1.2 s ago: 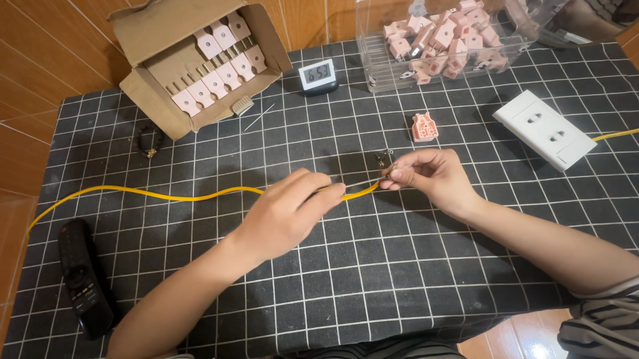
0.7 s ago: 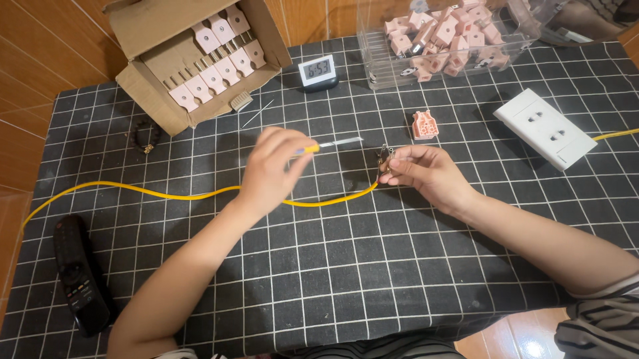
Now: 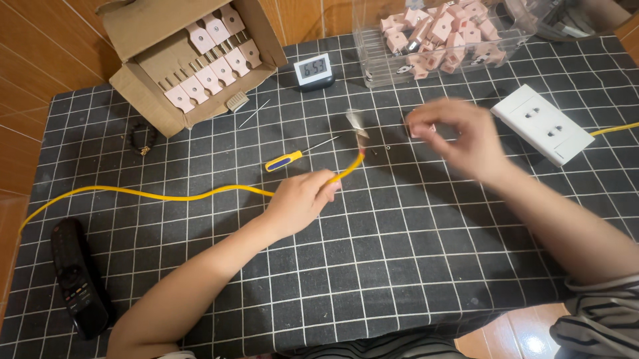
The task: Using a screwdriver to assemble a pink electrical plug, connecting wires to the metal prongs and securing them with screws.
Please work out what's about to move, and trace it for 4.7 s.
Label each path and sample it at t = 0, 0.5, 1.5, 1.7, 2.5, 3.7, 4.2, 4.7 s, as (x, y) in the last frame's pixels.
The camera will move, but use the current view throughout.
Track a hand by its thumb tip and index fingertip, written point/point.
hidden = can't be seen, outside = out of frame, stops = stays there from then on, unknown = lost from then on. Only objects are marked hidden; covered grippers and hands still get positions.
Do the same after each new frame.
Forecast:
yellow cable with metal prongs: (240, 186) (239, 187) (239, 190) (239, 192) (233, 198) (232, 213) (210, 216) (231, 208)
pink plug base half: (420, 130) (419, 127) (377, 145) (376, 145) (375, 153) (367, 175) (371, 173) (373, 168)
pink plug cover half: hidden hidden (419, 121) (419, 121) (419, 121) (419, 121) (424, 124) (337, 166)
left hand: (337, 188)/(337, 185) (340, 190)/(342, 187) (331, 186)/(351, 173) (332, 188)/(350, 174) (338, 200)/(356, 184) (340, 181)/(369, 156) (426, 133)/(435, 102) (341, 166)/(336, 163)
right hand: (413, 130)/(408, 121) (432, 130)/(415, 123) (373, 161)/(362, 141) (372, 159)/(363, 141) (375, 148)/(362, 145) (357, 174)/(350, 173) (365, 170)/(355, 171) (367, 165)/(357, 166)

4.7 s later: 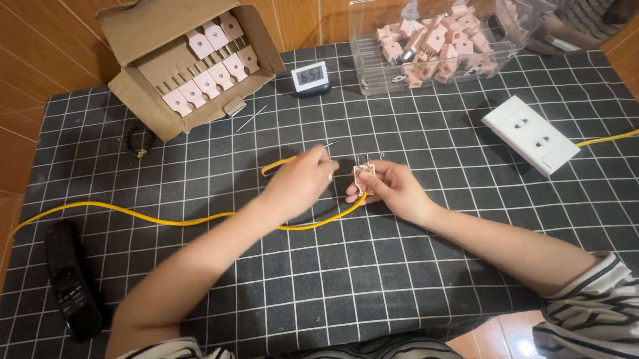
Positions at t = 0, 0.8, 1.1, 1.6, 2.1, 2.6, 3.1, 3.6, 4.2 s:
yellow cable with metal prongs: (226, 214) (226, 214) (225, 211) (228, 212) (236, 209) (226, 225) (195, 240) (225, 225) (223, 210)
pink plug base half: (364, 177) (369, 183) (366, 184) (371, 182) (372, 180) (364, 204) (356, 228) hidden hidden
pink plug cover half: (330, 175) (359, 184) (360, 184) (367, 180) (372, 173) (368, 176) (355, 221) (363, 181) (365, 172)
small dark screw: (367, 157) (367, 157) (367, 157) (367, 157) (367, 157) (367, 157) hidden hidden (332, 175)
left hand: (334, 174)/(330, 171) (365, 200)/(363, 180) (365, 197)/(364, 176) (367, 201)/(370, 180) (348, 208)/(343, 204) (348, 214)/(340, 219) (375, 169)/(391, 152) (327, 184)/(337, 176) (328, 179)/(327, 175)
right hand: (359, 174)/(350, 174) (358, 184)/(350, 178) (360, 192)/(344, 174) (354, 191)/(349, 175) (355, 184)/(351, 168) (354, 187)/(350, 184) (347, 242)/(339, 221) (354, 194)/(348, 186) (354, 181)/(350, 170)

